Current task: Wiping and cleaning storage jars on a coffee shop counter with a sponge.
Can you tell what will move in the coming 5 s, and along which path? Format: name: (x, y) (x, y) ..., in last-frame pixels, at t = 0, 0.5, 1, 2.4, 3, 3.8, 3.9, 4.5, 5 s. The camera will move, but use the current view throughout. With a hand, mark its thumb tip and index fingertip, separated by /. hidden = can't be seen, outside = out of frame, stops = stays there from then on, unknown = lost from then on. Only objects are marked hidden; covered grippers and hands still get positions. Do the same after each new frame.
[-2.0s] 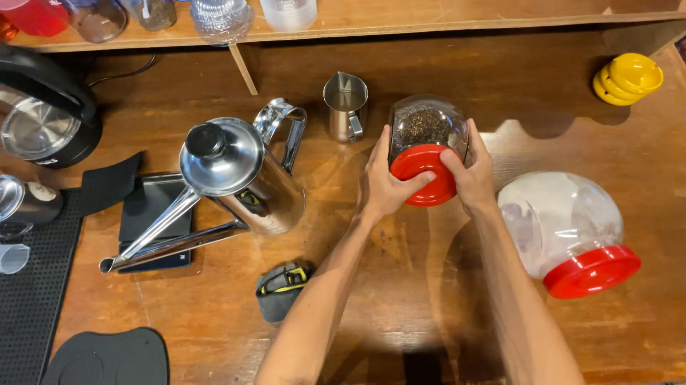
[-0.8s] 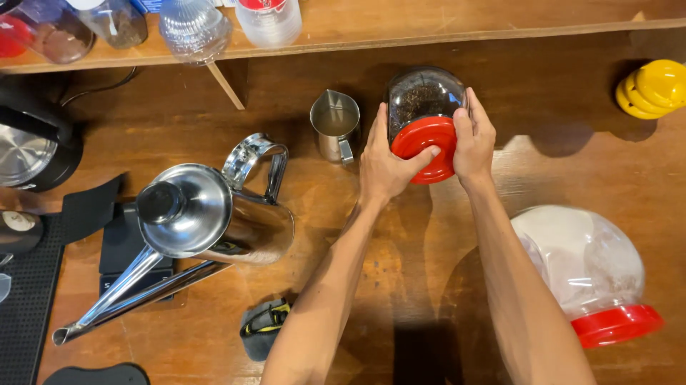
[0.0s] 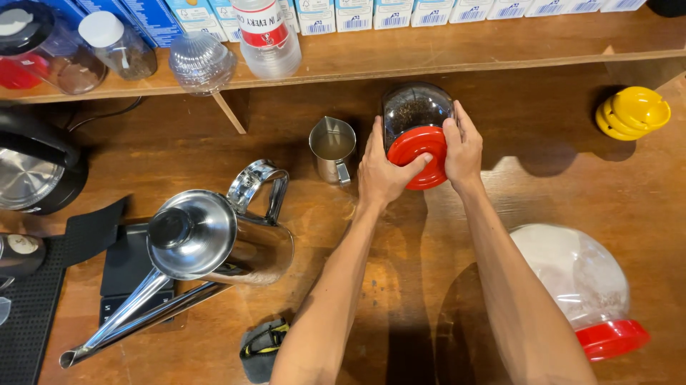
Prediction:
red-lidded jar of dark tea leaves: (419, 134) (418, 129) (419, 127) (420, 121) (407, 121) stops
left hand: (429, 159)/(376, 115) (428, 152)/(377, 111) (428, 150)/(377, 109) (415, 159)/(369, 125) (415, 193)/(383, 157) (503, 211)/(483, 177) (511, 212)/(490, 178) (514, 207)/(494, 186) (495, 203)/(497, 198)
right hand: (450, 120)/(456, 101) (450, 115)/(456, 99) (449, 113)/(455, 97) (438, 144)/(456, 126) (451, 178)/(466, 155) (603, 199)/(607, 187) (610, 204)/(614, 192) (606, 217)/(602, 205) (597, 216)/(569, 198)

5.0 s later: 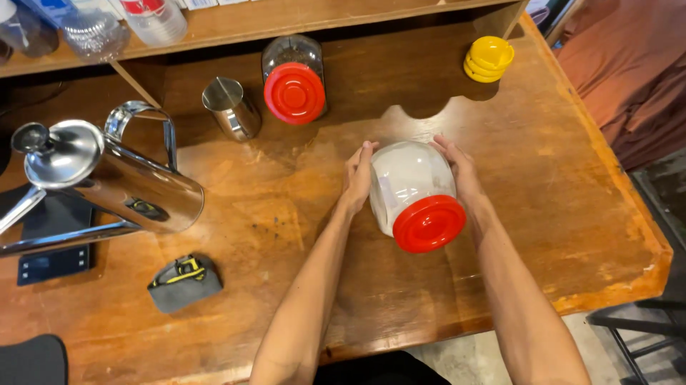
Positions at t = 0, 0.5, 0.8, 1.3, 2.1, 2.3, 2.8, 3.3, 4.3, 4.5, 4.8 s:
red-lidded jar of white powder: (416, 195) (417, 189) (410, 195) (356, 201) (305, 220) (307, 228) (309, 239) (315, 259) stops
left hand: (367, 140)/(380, 143) (366, 147)/(382, 150) (363, 154)/(377, 157) (323, 154)/(340, 159) (286, 166)/(307, 175) (284, 172)/(303, 179) (278, 180)/(298, 184) (288, 176)/(288, 170) (236, 177)/(232, 142) (206, 182)/(202, 151) (160, 193)/(158, 166)
right hand: (448, 143)/(434, 136) (449, 143)/(416, 133) (441, 145)/(408, 142) (386, 146)/(358, 149) (339, 170)/(330, 160) (340, 179)/(329, 166) (342, 191)/(330, 177) (362, 189)/(357, 172) (306, 169)/(320, 130) (242, 175)/(255, 136) (170, 185)/(182, 147)

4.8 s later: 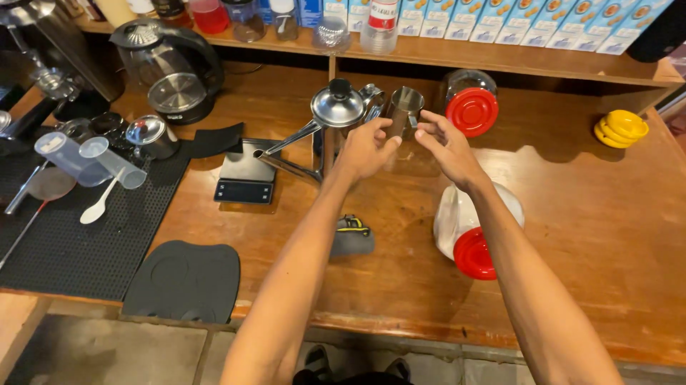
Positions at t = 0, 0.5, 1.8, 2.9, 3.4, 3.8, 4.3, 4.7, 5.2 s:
folded gray and yellow sponge cloth: (353, 236) (353, 236) (361, 221) (394, 180) (450, 170) (497, 175) (502, 180) (499, 179) (501, 189)
left hand: (397, 138)/(391, 122) (366, 147)/(364, 137) (361, 205)/(354, 200) (393, 203)/(387, 175) (452, 194)/(444, 165) (506, 194)/(504, 156) (514, 197)/(507, 167) (515, 188)/(518, 166) (510, 199)/(523, 172)
right hand: (415, 133)/(420, 111) (373, 139)/(378, 119) (356, 224)/(362, 212) (386, 188)/(393, 172) (441, 177)/(446, 160) (494, 180)/(498, 165) (503, 172)/(502, 176) (521, 166)/(503, 180) (543, 169)/(506, 162)

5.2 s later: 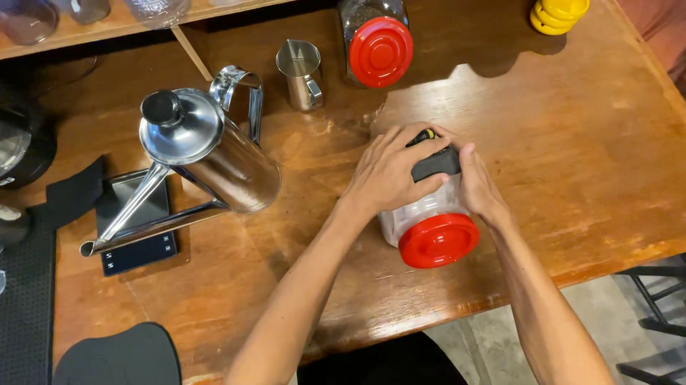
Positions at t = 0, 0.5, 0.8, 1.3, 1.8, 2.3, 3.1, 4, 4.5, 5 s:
folded gray and yellow sponge cloth: (433, 158) (421, 158) (433, 177) (440, 170) (420, 152) (427, 152) (441, 170) (442, 173) (428, 150) (402, 141)
left hand: (443, 181)/(451, 142) (435, 171)/(443, 140) (446, 197)/(452, 176) (450, 181)/(454, 162) (423, 152)/(425, 136) (433, 154)/(431, 134) (454, 178)/(457, 161) (455, 189)/(462, 163) (440, 157)/(440, 136) (411, 142)/(411, 128)
right hand: (472, 139)/(430, 127) (439, 139)/(419, 146) (471, 130)/(418, 136) (481, 128)/(420, 133) (481, 136)/(417, 141) (481, 134)/(422, 141) (488, 136)/(432, 121) (492, 139)/(431, 123) (489, 135)/(433, 121) (483, 138)/(427, 138)

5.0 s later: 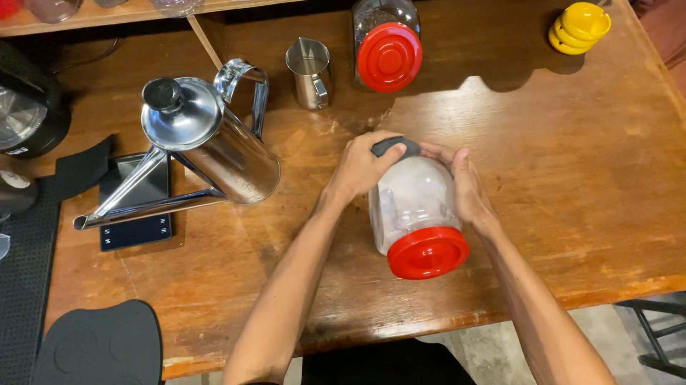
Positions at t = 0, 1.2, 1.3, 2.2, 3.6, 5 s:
folded gray and yellow sponge cloth: (396, 147) (420, 193) (433, 192) (399, 161) (392, 150) (378, 183)
left hand: (404, 148)/(405, 134) (430, 211)/(435, 198) (446, 206)/(446, 196) (409, 164)/(411, 144) (403, 148)/(406, 139) (386, 195)/(379, 164)
right hand: (473, 149)/(420, 146) (469, 148)/(417, 154) (472, 146)/(418, 151) (465, 146)/(422, 152) (470, 148)/(423, 149) (409, 179)/(399, 157)

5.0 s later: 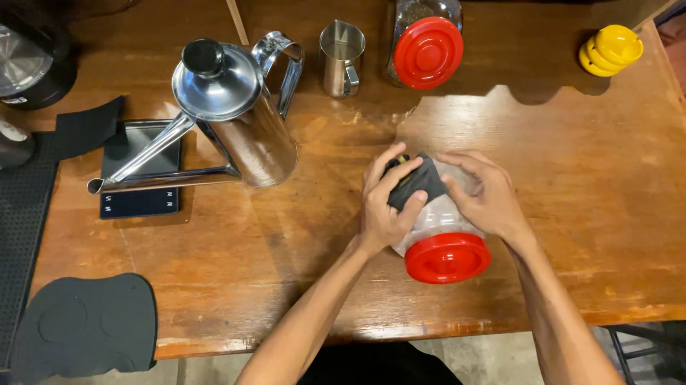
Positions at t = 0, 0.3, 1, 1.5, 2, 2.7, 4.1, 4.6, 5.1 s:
folded gray and yellow sponge cloth: (416, 181) (402, 179) (395, 212) (398, 163) (399, 175) (387, 202) (406, 168) (404, 169) (411, 191)
left hand: (424, 194)/(419, 160) (396, 185)/(399, 154) (402, 241)/(409, 213) (396, 161)/(399, 141) (398, 176)/(401, 153) (383, 204)/(386, 179) (404, 169)/(413, 149) (401, 169)/(413, 151) (411, 211)/(428, 188)

